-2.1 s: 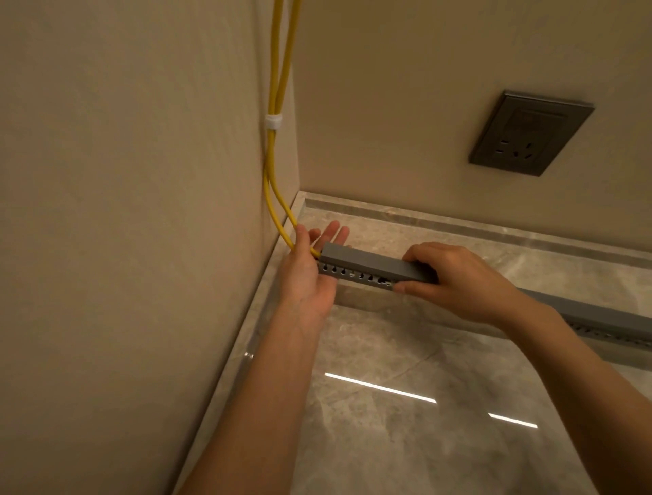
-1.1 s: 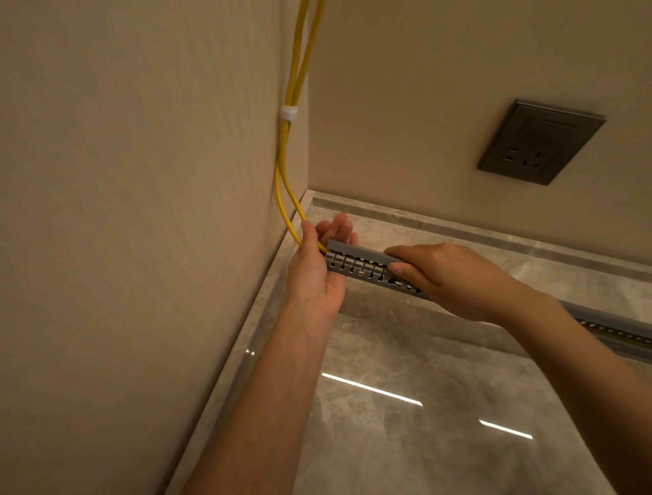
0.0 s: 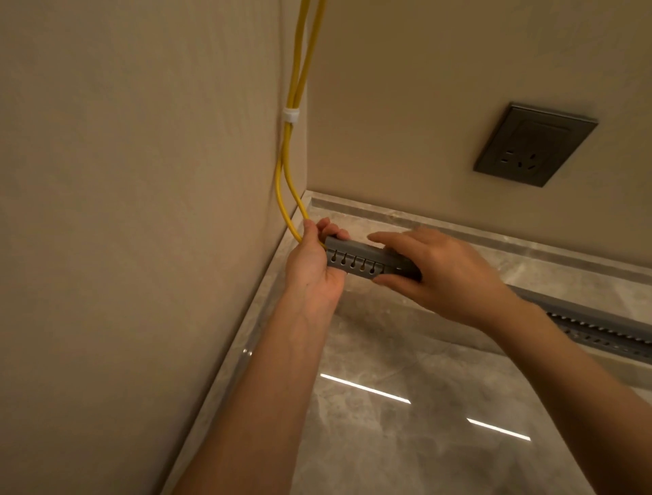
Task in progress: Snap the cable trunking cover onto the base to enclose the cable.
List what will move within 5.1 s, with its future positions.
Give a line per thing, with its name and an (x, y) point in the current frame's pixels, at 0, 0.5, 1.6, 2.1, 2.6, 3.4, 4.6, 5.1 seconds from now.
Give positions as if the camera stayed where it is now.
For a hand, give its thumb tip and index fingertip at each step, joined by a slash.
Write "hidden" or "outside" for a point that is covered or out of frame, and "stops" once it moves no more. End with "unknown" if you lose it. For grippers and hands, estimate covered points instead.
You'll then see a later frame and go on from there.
long grey trunking cover: (530, 297) (516, 289) (518, 296) (535, 307) (559, 322) (562, 329) (557, 339) (602, 346)
grey slotted trunking base: (530, 317) (516, 308) (528, 317) (533, 324) (557, 338) (560, 343) (555, 354) (597, 362)
left hand: (310, 217)/(329, 222) (311, 213)/(337, 214) (345, 289)/(340, 278) (366, 269)/(371, 252) (370, 277)/(367, 267) (368, 280)/(369, 270) (356, 288)/(355, 289) (342, 294)/(344, 293)
right hand: (374, 281)/(367, 236) (375, 263)/(368, 241) (384, 277)/(376, 251) (392, 283)/(389, 266) (408, 280)/(407, 271) (407, 284)/(408, 276) (410, 295)/(402, 291) (465, 320)/(461, 298)

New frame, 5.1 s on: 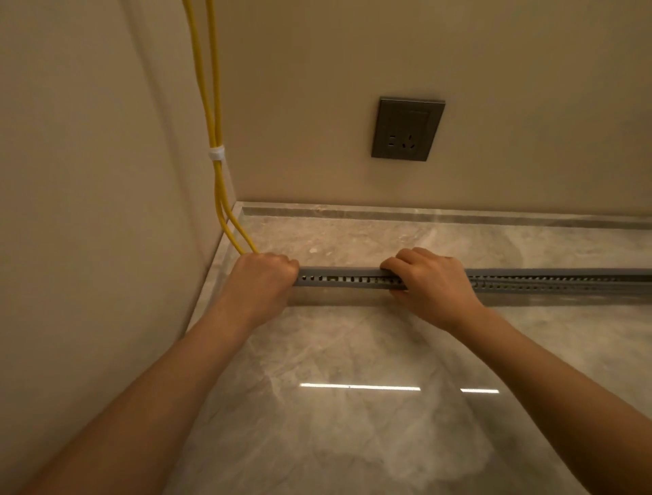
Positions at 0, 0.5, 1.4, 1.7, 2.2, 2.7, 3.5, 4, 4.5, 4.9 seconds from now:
long grey trunking cover: (484, 272) (464, 261) (459, 269) (461, 272) (468, 273) (486, 276) (496, 277) (504, 276) (519, 276) (514, 280)
grey slotted trunking base: (484, 286) (464, 274) (460, 281) (462, 283) (467, 287) (491, 290) (501, 290) (506, 289) (524, 292) (516, 293)
left hand: (280, 282)/(281, 281) (315, 261)/(320, 252) (325, 272)/(324, 258) (319, 273)/(321, 265) (359, 276)/(363, 263) (362, 294)/(359, 276) (383, 285)/(387, 263) (393, 303)/(391, 302) (403, 269)/(400, 262) (398, 274)/(398, 269)
right hand: (386, 280)/(381, 263) (365, 278)/(359, 260) (361, 271)/(354, 257) (361, 277)/(356, 263) (363, 278)/(361, 266) (424, 294)/(415, 273) (434, 299)/(433, 288) (432, 298)/(435, 290) (451, 291)/(439, 272) (461, 299)/(454, 280)

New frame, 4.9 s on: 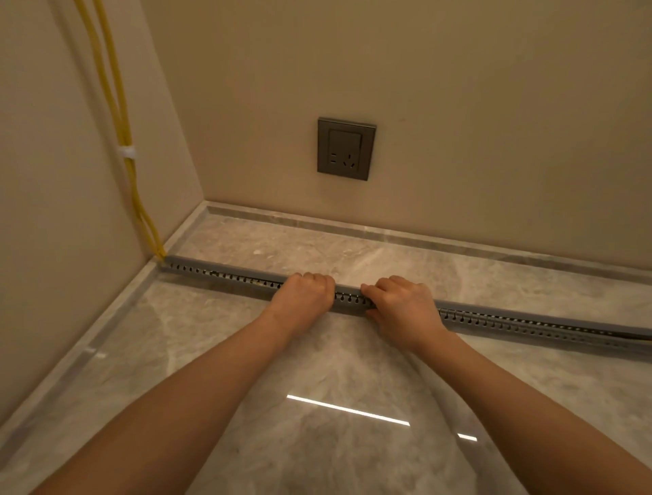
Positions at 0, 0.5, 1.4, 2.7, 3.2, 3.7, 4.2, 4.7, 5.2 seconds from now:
long grey trunking cover: (428, 303) (431, 303) (401, 299) (410, 301) (411, 302) (424, 303) (438, 310) stops
grey slotted trunking base: (428, 316) (431, 315) (397, 310) (408, 312) (410, 313) (424, 316) (439, 322) stops
left hand: (318, 282)/(323, 278) (334, 312)/(342, 308) (322, 311)/(332, 306) (372, 310)/(373, 300) (373, 304)/(372, 295) (380, 306)/(376, 290) (422, 313)/(420, 303) (416, 318)/(417, 304) (407, 338)/(410, 323)
right hand: (374, 314)/(371, 296) (367, 293)/(363, 284) (412, 318)/(415, 300) (434, 326)/(436, 304) (446, 324)/(452, 308) (443, 315)/(444, 301) (459, 342)/(468, 333) (481, 327)/(474, 310) (503, 339)/(499, 321)

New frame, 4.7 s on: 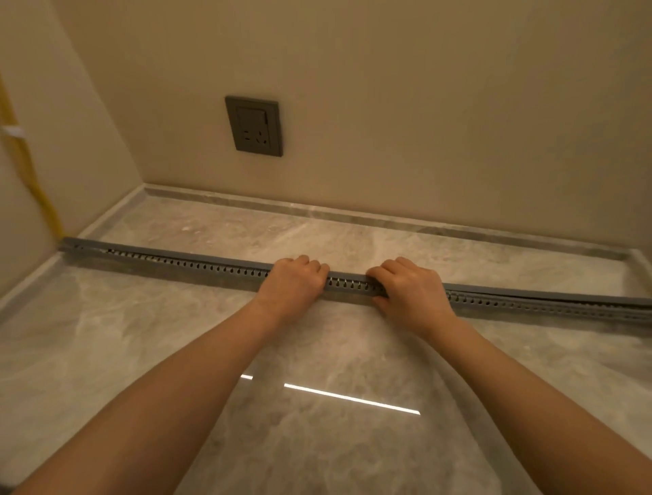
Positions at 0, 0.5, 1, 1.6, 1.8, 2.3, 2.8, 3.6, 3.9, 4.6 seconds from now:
long grey trunking cover: (336, 275) (334, 275) (338, 274) (335, 277) (336, 277) (338, 278) (344, 278) (364, 282) (357, 282) (357, 282)
grey slotted trunking base: (336, 286) (333, 286) (338, 285) (334, 287) (335, 287) (337, 289) (343, 289) (361, 292) (356, 292) (354, 293)
left hand: (317, 282)/(320, 269) (308, 300)/(308, 286) (318, 285)/(324, 275) (357, 298)/(361, 294) (355, 305)/(357, 294) (359, 298)/(359, 289) (375, 295)/(367, 282) (412, 307)/(413, 298) (427, 301)/(418, 291) (434, 300)/(422, 284)
right hand: (373, 288)/(369, 273) (394, 298)/(388, 281) (393, 297)/(386, 278) (389, 293)/(388, 281) (403, 301)/(401, 282) (443, 314)/(441, 291) (441, 310)/(442, 289) (443, 303)/(442, 290) (459, 312)/(451, 288) (492, 321)/(491, 294)

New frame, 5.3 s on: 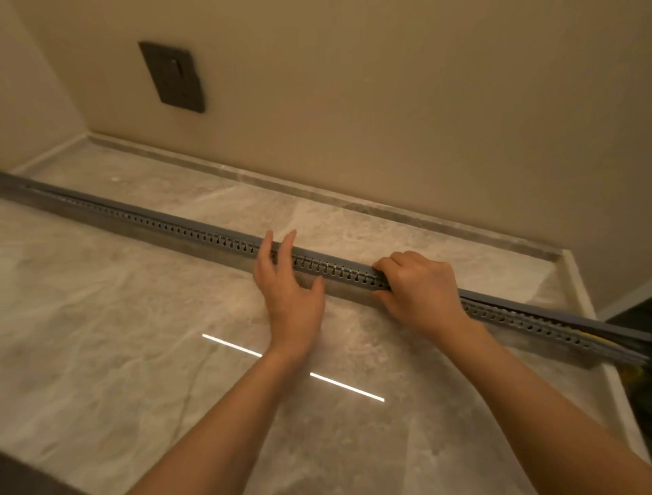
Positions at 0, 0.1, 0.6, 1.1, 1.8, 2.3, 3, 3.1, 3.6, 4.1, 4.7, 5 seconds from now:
long grey trunking cover: (265, 243) (266, 244) (270, 238) (272, 233) (276, 229) (278, 228) (286, 232) (286, 231) (294, 234) (301, 239) (317, 242) (326, 249)
grey slotted trunking base: (263, 254) (264, 256) (268, 250) (270, 244) (274, 240) (275, 240) (283, 242) (282, 242) (291, 244) (295, 248) (313, 252) (322, 259)
left hand: (319, 277)/(297, 234) (325, 282)/(285, 269) (358, 273)/(359, 267) (362, 267)/(358, 260) (362, 263)/(358, 262) (361, 262)/(357, 260) (348, 263)/(358, 259) (346, 264)/(355, 263) (338, 268)/(351, 265) (331, 274)/(346, 260) (389, 288)/(394, 275) (385, 295)/(387, 281)
right hand: (378, 290)/(383, 272) (382, 293)/(386, 276) (375, 286)/(384, 274) (373, 253)/(400, 281) (385, 284)/(393, 272) (393, 279)/(398, 272) (396, 287)/(398, 276) (395, 289)/(398, 276) (430, 301)/(430, 279) (418, 300)/(420, 274) (416, 288)/(420, 273) (417, 296)/(421, 275)

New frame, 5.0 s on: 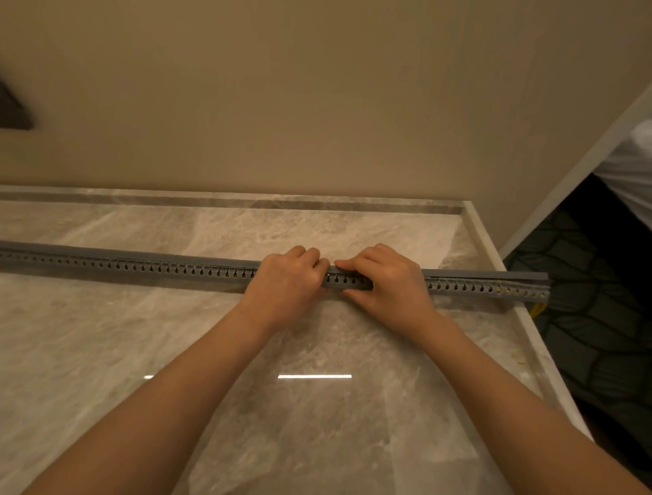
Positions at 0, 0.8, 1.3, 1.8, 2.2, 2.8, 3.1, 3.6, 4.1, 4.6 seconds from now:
long grey trunking cover: (234, 262) (246, 264) (262, 263) (286, 262) (281, 264) (298, 265) (321, 268) (325, 268) (328, 268) (349, 269)
grey slotted trunking base: (232, 275) (242, 276) (261, 275) (285, 273) (280, 275) (298, 277) (320, 279) (324, 279) (327, 279) (348, 280)
left hand: (311, 292)/(309, 278) (312, 293)/(308, 277) (347, 283)/(343, 264) (350, 300)/(356, 288) (365, 275)/(367, 264) (379, 275)/(373, 261) (416, 285)/(410, 274) (428, 280)/(415, 269) (432, 280)/(417, 268) (472, 285)/(459, 274)
right hand: (342, 285)/(342, 263) (378, 293)/(382, 269) (377, 288)/(382, 270) (386, 282)/(385, 266) (429, 294)/(427, 268) (432, 292)/(428, 271) (430, 287)/(429, 272) (482, 293)/(474, 267) (498, 295)/(499, 271) (503, 297)/(503, 277)

